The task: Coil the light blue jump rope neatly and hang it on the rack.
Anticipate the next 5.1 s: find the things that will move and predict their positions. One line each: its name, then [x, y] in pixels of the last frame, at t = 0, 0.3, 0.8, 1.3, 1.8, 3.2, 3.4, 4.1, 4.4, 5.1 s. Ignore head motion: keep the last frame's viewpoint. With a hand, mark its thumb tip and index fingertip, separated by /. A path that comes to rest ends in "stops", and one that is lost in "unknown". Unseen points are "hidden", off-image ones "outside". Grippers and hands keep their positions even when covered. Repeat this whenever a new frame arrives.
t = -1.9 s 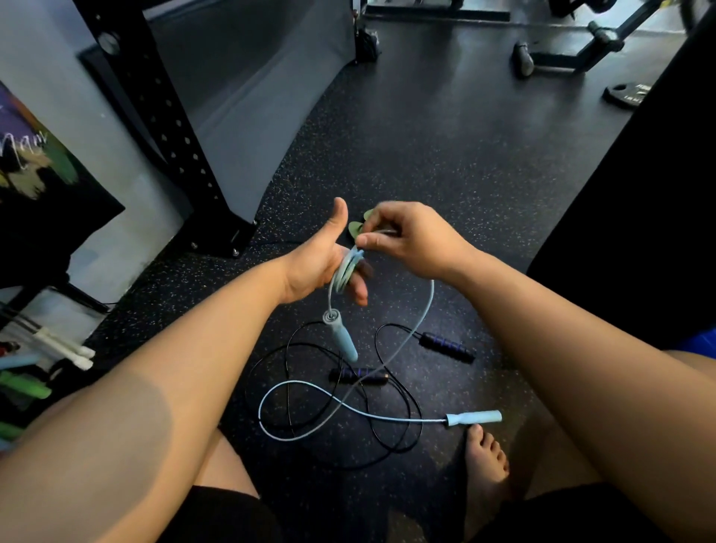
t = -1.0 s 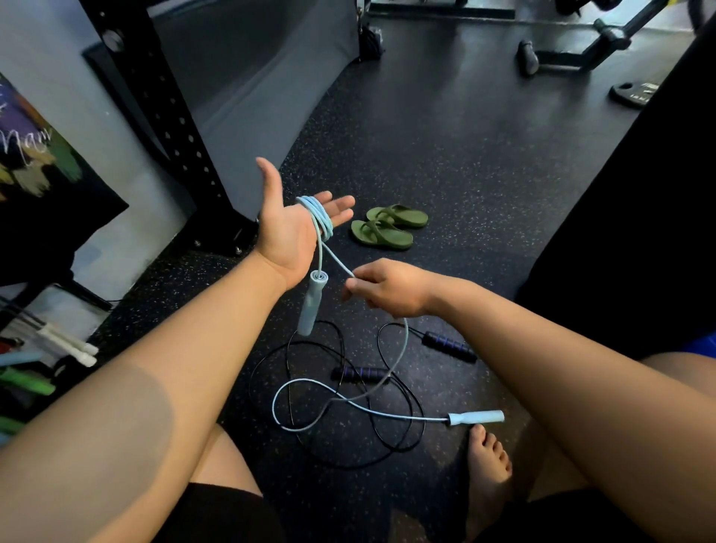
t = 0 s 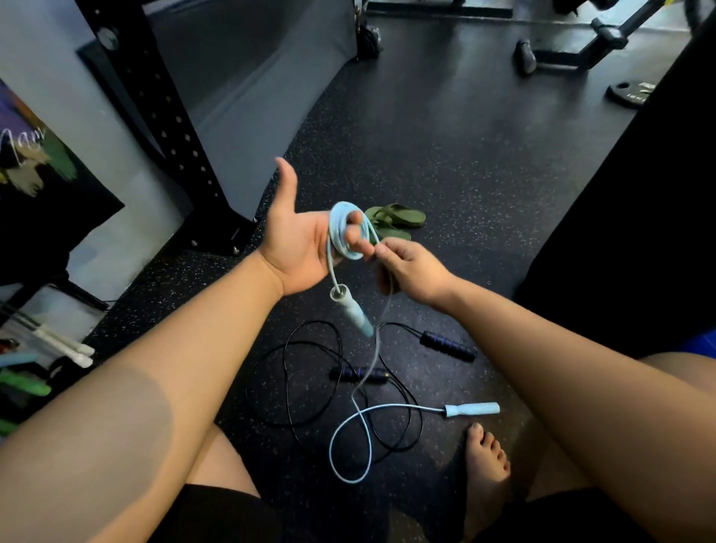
light blue jump rope: [347, 240] [318, 215] [347, 269] [342, 235] [318, 227] [347, 286] [347, 285] [368, 263] [360, 244] [341, 257]
left hand: [285, 160]/[367, 226] [241, 151]/[330, 180] [359, 198]/[385, 285] [270, 152]/[354, 224] [268, 160]/[335, 203] [361, 218]/[352, 274] [360, 216]/[349, 270] [358, 199]/[370, 257] [319, 171]/[374, 228] [348, 191]/[374, 263]
right hand: [376, 246]/[374, 267] [348, 279]/[344, 292] [353, 256]/[371, 249] [376, 232]/[378, 261] [353, 291]/[356, 305] [357, 261]/[359, 258] [355, 269]/[360, 257] [384, 226]/[388, 232] [376, 239]/[381, 258] [354, 252]/[363, 256]

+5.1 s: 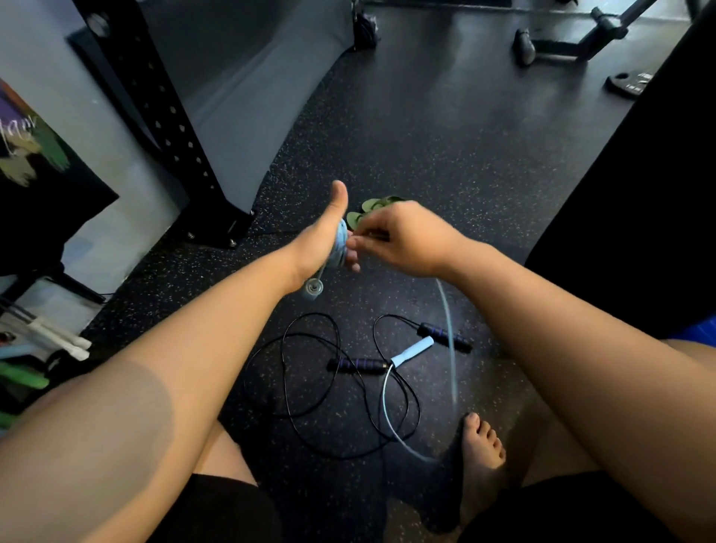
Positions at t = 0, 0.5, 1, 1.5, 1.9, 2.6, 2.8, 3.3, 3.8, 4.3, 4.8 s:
light blue jump rope: [338, 246] [360, 234] [310, 220] [359, 259] [346, 220] [346, 263] [361, 271] [325, 208] [338, 254] [357, 249] [340, 211]
left hand: [344, 179]/[371, 253] [290, 150]/[365, 225] [280, 155]/[326, 200] [336, 172]/[371, 261] [269, 146]/[356, 201] [352, 194]/[378, 271] [339, 177]/[374, 271] [247, 140]/[335, 179] [347, 193]/[359, 265] [310, 155]/[352, 249] [251, 138]/[341, 191]
right hand: [351, 241]/[360, 245] [376, 226]/[379, 249] [346, 264]/[354, 287] [371, 223]/[388, 237] [366, 244]/[365, 265] [364, 245]/[376, 250] [374, 234]/[391, 239] [365, 299]/[366, 310] [357, 253]/[370, 259] [380, 217]/[390, 251] [358, 257]/[350, 266]

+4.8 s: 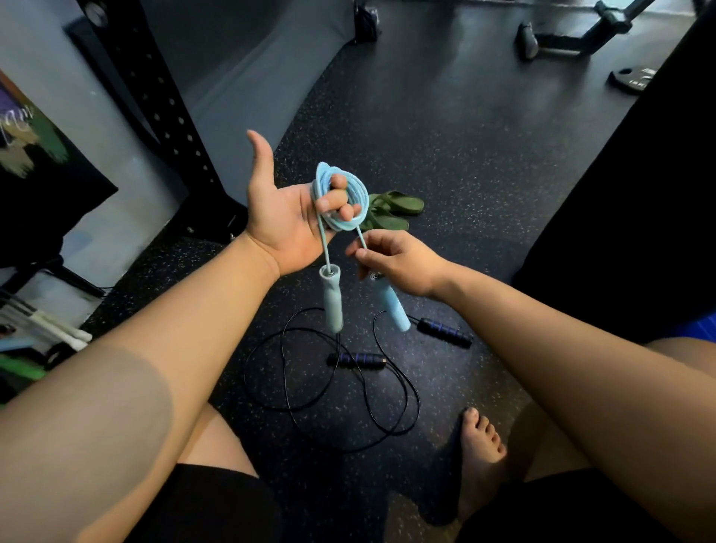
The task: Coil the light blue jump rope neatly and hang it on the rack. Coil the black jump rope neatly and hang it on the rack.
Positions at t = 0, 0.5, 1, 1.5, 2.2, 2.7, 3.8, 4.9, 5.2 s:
light blue jump rope: [341, 204] [334, 211] [334, 242] [305, 272] [112, 358] outside outside outside outside
left hand: [252, 129]/[342, 184] [280, 131]/[334, 207] [309, 148]/[333, 242] [307, 180]/[310, 276] outside/[52, 400] outside outside outside outside
right hand: [359, 251]/[351, 260] [353, 226]/[347, 225] [344, 234]/[333, 213] [321, 267]/[317, 252] [56, 392]/[46, 371] outside outside unknown

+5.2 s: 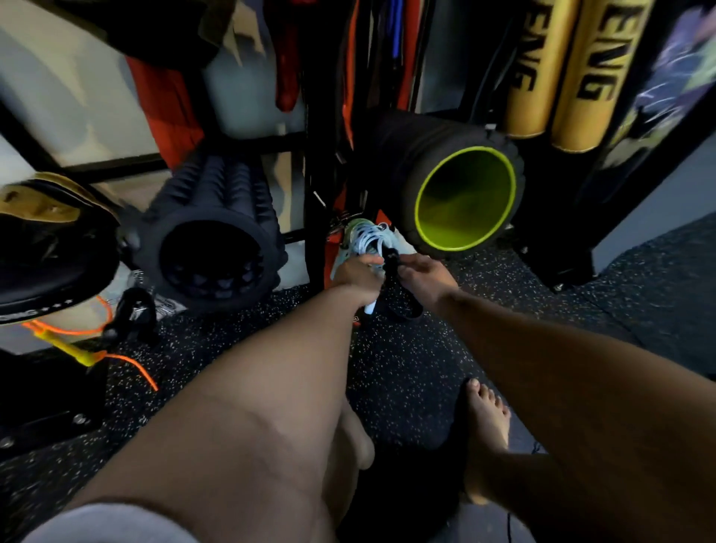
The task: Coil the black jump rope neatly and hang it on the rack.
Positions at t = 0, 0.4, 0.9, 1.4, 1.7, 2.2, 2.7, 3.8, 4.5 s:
black jump rope: [510, 524] [510, 524] [510, 524] [510, 524] [510, 524] outside outside outside outside
left hand: [382, 278]/[386, 268] [485, 335]/[480, 327] outside outside outside outside outside outside outside
right hand: [400, 272]/[399, 269] [508, 341]/[504, 339] outside outside outside outside outside outside outside

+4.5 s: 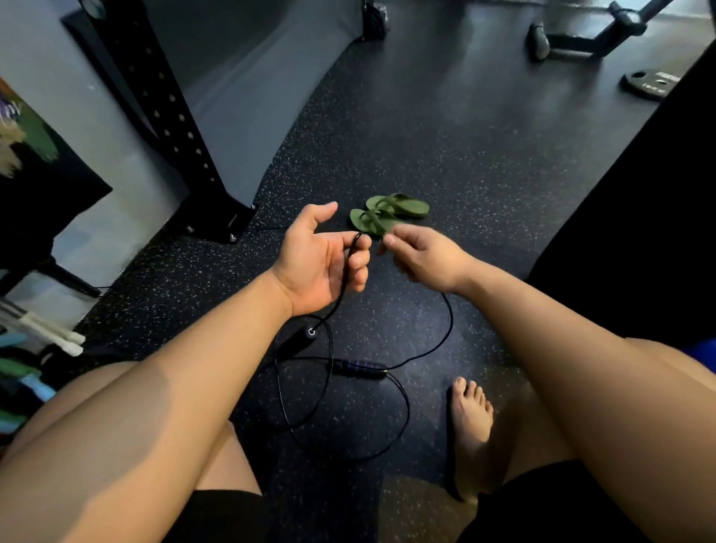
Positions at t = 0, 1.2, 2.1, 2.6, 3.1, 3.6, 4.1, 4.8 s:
black jump rope: [347, 325] [341, 324] [323, 254] [349, 288] [344, 253] [329, 255] [354, 272] [326, 257]
left hand: [341, 211]/[366, 251] [355, 222]/[378, 289] [260, 184]/[327, 210] [340, 209]/[378, 294] [253, 178]/[354, 222] [307, 195]/[351, 227] [308, 175]/[361, 263] [312, 193]/[346, 232]
right hand: [385, 237]/[384, 254] [362, 256]/[386, 249] [346, 284]/[357, 294] [364, 255]/[378, 259] [364, 253]/[366, 283] [345, 281]/[355, 298] [381, 237]/[395, 252] [349, 279]/[349, 286]

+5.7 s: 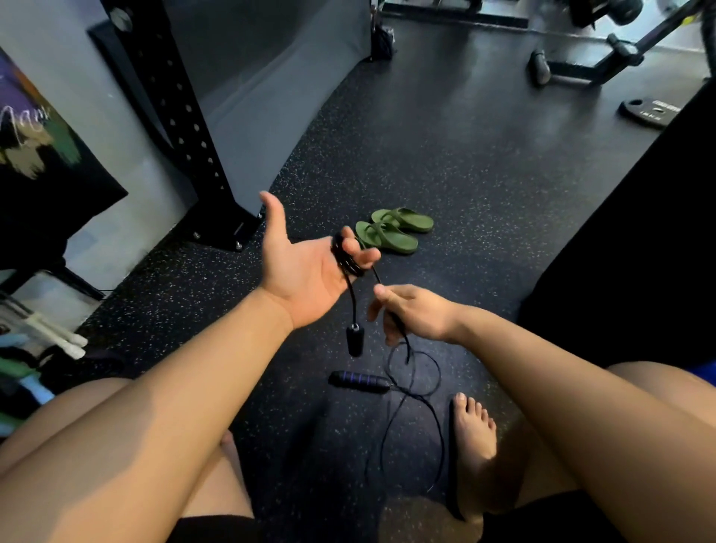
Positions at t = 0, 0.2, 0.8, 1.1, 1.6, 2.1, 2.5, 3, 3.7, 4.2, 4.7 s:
black jump rope: [349, 260] [323, 248] [368, 310] [381, 293] [351, 265] [359, 295] [366, 284] [326, 252] [375, 267] [336, 244] [365, 307]
left hand: [263, 189]/[348, 231] [249, 187]/[327, 212] [364, 235]/[409, 304] [325, 212]/[390, 288] [275, 204]/[364, 243] [369, 232]/[388, 314] [312, 190]/[372, 274] [290, 195]/[344, 229] [291, 183]/[377, 256] [303, 192]/[358, 232] [361, 209]/[375, 313]
right hand: [372, 293]/[374, 324] [362, 324]/[368, 343] [364, 278]/[384, 293] [390, 258]/[405, 282] [365, 328]/[369, 345] [372, 296]/[384, 303] [387, 264]/[405, 290] [358, 314]/[366, 327] [392, 253]/[389, 280] [371, 301]/[378, 311] [373, 280]/[396, 281]

